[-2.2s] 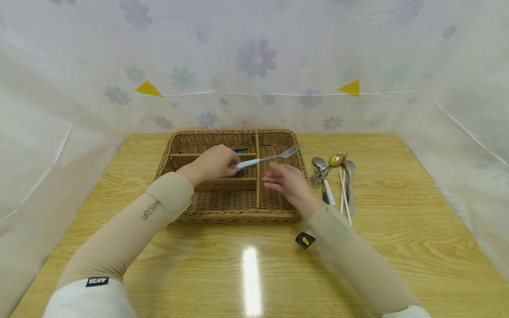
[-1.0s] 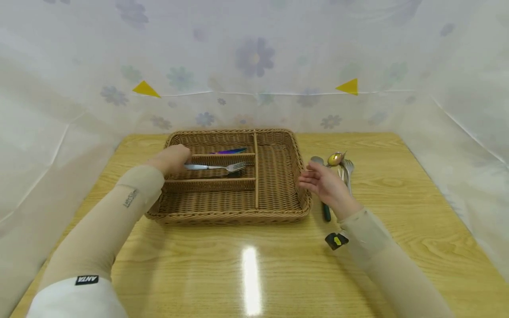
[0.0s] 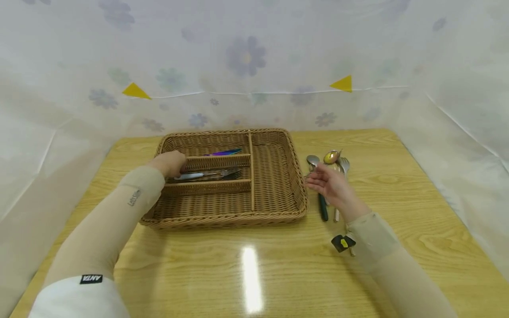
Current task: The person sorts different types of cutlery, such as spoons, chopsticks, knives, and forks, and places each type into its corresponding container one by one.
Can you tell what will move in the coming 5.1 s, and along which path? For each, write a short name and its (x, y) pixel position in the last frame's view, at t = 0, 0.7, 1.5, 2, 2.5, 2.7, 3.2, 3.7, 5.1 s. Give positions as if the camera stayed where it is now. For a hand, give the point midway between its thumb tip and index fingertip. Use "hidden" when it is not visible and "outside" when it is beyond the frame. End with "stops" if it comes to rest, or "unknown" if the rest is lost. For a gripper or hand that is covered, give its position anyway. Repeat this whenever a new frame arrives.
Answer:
silver fork: (342, 170) (342, 170) (345, 176) (346, 178) (350, 178) (352, 179) (360, 177) (369, 181) (284, 168)
silver fork: (346, 174) (346, 174) (346, 174) (349, 184) (352, 187) (355, 186) (363, 185) (365, 181) (365, 181)
left hand: (183, 175) (192, 169) (190, 173) (192, 174) (193, 174) (192, 175) (192, 175) (193, 175) (227, 170)
right hand: (319, 165) (354, 153) (346, 180) (350, 181) (357, 184) (357, 184) (364, 180) (361, 163) (294, 163)

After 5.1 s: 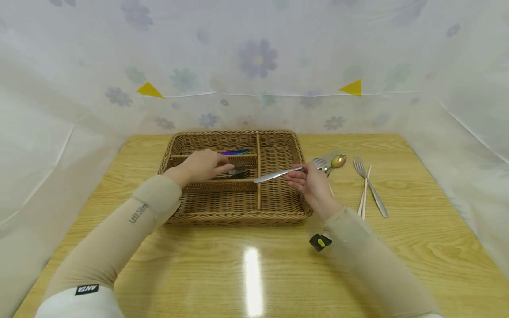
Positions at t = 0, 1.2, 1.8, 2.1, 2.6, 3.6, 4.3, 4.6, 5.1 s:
silver fork: (291, 170) (253, 166) (219, 173) stops
left hand: (234, 170) (231, 173) (200, 174) (197, 177) (195, 178) (200, 172) stops
right hand: (301, 166) (263, 175) (290, 170) (302, 170) (319, 169) (363, 161) (372, 188) (372, 187) (372, 174)

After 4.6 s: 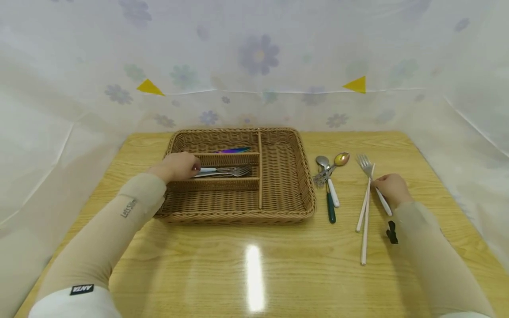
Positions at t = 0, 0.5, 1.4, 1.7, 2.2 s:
silver fork: (375, 185) (378, 178) (340, 162) (322, 162) hidden
left hand: (201, 172) (202, 172) (209, 170) (215, 170) unknown
right hand: (376, 186) (376, 172) (340, 157) (321, 157) unknown

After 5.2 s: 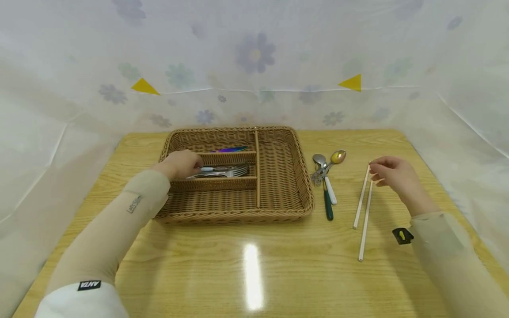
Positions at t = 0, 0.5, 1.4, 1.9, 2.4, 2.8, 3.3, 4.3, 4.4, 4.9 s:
white chopstick: (367, 219) (366, 219) (363, 216) (359, 212) (360, 207) (356, 198) (350, 193) (286, 178) (279, 177) (269, 176)
left hand: (203, 172) (205, 171) (205, 170) (206, 171) (206, 170) (206, 169) (205, 169) (224, 170) (230, 174) (235, 181)
right hand: (368, 166) (374, 199) (369, 208) (365, 214) (367, 207) (366, 199) (359, 194) (291, 179) (285, 178) (273, 177)

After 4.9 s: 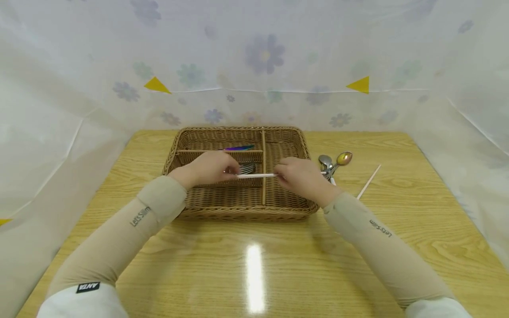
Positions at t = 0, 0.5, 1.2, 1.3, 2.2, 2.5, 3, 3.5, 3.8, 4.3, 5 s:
white chopstick: (275, 175) (265, 182) (224, 184) (222, 184) (215, 186) (216, 188) (221, 188) stops
white chopstick: (363, 192) (363, 192) (363, 192) (363, 192) (363, 192) (363, 192) (363, 192) (361, 190) (364, 193) (366, 198) (376, 202)
left hand: (241, 179) (224, 179) (195, 184) (193, 185) (185, 187) (186, 188) (186, 187) (195, 190) (198, 190) (201, 188) (202, 187)
right hand: (279, 175) (283, 176) (309, 172) (310, 172) (328, 175) (345, 173) (361, 178) (366, 190) (365, 199) (367, 202) (375, 206)

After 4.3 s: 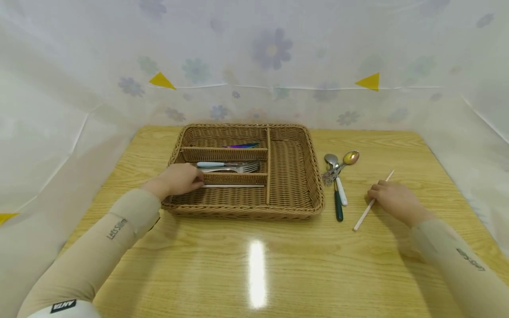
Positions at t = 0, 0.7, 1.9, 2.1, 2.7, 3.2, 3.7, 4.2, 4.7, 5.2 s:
white chopstick: (374, 200) (384, 204) (340, 193) (334, 191) (296, 190) (274, 191) (273, 193) (231, 188) (221, 188) (224, 192)
left hand: (205, 186) (205, 184) (211, 183) (211, 182) (236, 188) (245, 195) (231, 190) (206, 188) (196, 189) (201, 190)
right hand: (374, 203) (382, 208) (339, 194) (333, 193) (293, 190) (269, 192) (276, 188) (314, 172) (352, 163) (348, 170)

